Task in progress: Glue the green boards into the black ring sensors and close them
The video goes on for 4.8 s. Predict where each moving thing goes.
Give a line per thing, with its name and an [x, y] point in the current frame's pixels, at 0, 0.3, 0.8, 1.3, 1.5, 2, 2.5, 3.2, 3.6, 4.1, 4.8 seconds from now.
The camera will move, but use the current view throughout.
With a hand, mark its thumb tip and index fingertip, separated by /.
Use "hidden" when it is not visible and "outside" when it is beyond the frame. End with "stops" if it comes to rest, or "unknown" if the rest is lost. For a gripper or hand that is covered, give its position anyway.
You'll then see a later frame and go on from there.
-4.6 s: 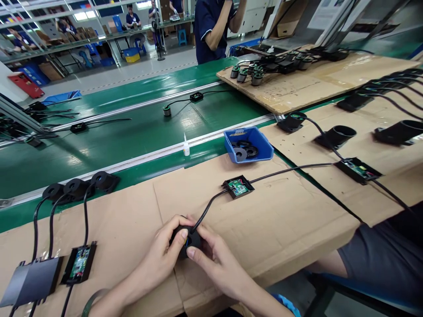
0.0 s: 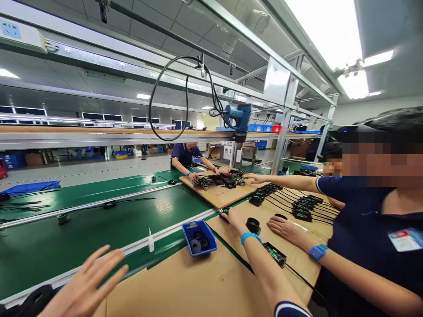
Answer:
black ring sensor with cable and control box: [225, 214] [230, 212] outside outside outside outside outside outside outside outside outside
small white glue bottle: [151, 243] [151, 243] [151, 243] [152, 244] [153, 246] [159, 271] [159, 271] [162, 271] [174, 296] [163, 316] [184, 311]
right hand: [223, 212]/[227, 208] [227, 211]/[231, 207] outside [143, 249]/[146, 242] [148, 256]/[151, 253] outside outside [157, 280]/[158, 278] [176, 306]/[172, 310] outside [193, 311]/[187, 309]

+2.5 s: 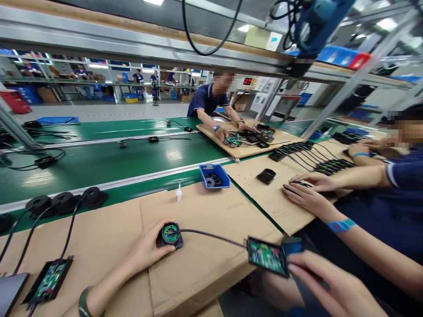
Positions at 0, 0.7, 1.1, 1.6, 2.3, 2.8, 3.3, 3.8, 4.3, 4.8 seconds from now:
black ring sensor with cable and control box: [171, 235] [172, 235] [176, 238] [174, 235] [173, 239] [172, 240] [177, 239] [181, 238] stops
small white glue bottle: [178, 193] [180, 193] [197, 206] [186, 216] [202, 216] [201, 224] [207, 219] [209, 211] [198, 213] [193, 214]
left hand: [171, 247]/[174, 224] [177, 239]/[177, 222] [176, 227]/[183, 227] [174, 228]/[176, 225] [182, 255]/[184, 227] [178, 265]/[183, 228] [181, 260]/[183, 227] [181, 259]/[183, 231] [182, 255]/[184, 232] [183, 252]/[186, 231]
right hand: [292, 269]/[286, 264] [175, 198]/[176, 197] [196, 213]/[192, 214] [186, 222]/[183, 222] [208, 217]/[202, 216] [206, 223]/[202, 222] [212, 221]/[210, 215] [215, 212]/[210, 209] [198, 223]/[196, 213] [192, 224]/[189, 215]

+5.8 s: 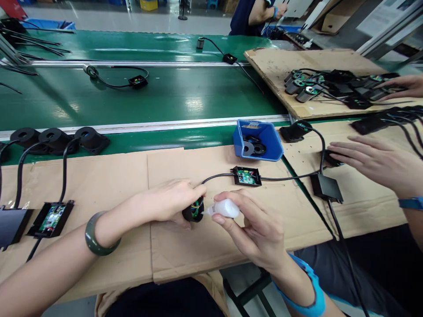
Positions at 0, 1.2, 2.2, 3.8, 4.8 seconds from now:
black ring sensor with cable and control box: [194, 209] [187, 211] [186, 212] hidden [182, 229]
small white glue bottle: [225, 209] [223, 224] [210, 229] [196, 123] [196, 123]
left hand: [191, 226]/[197, 205] [201, 242]/[193, 196] [203, 239]/[195, 197] unknown
right hand: [215, 214]/[214, 204] [217, 230]/[219, 215] [202, 231]/[202, 216] [238, 130]/[242, 125] [202, 203]/[200, 202]

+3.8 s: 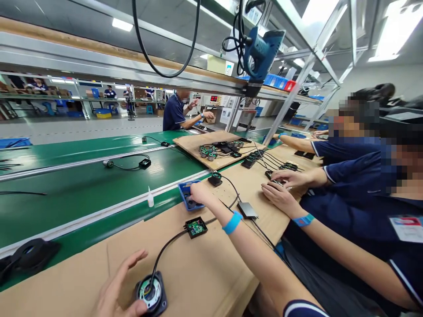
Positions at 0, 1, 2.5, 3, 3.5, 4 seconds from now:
black ring sensor with cable and control box: hidden [146, 308] [152, 292] [153, 290] stops
black ring-shaped cover: hidden [152, 268] [151, 291] [152, 288] stops
right hand: [183, 194]/[185, 189] [159, 270]/[157, 269] [166, 279]/[162, 294] [167, 278]/[162, 291] [167, 277]/[162, 290] [168, 277]/[165, 293]

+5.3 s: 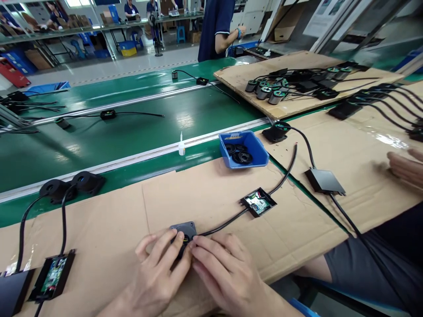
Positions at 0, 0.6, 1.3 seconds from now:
left hand: [183, 259]/[191, 249] [172, 261]/[183, 249] [169, 259]/[177, 261]
right hand: [201, 258]/[191, 250] [197, 255]/[178, 242] [195, 265]/[186, 259]

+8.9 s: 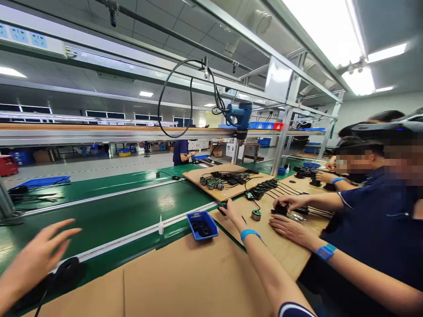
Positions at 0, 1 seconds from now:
black ring sensor with cable and control box: [223, 207] [149, 315]
left hand: [82, 240]/[92, 237] outside/[148, 282]
right hand: [222, 203]/[225, 200] [157, 244]/[159, 243]

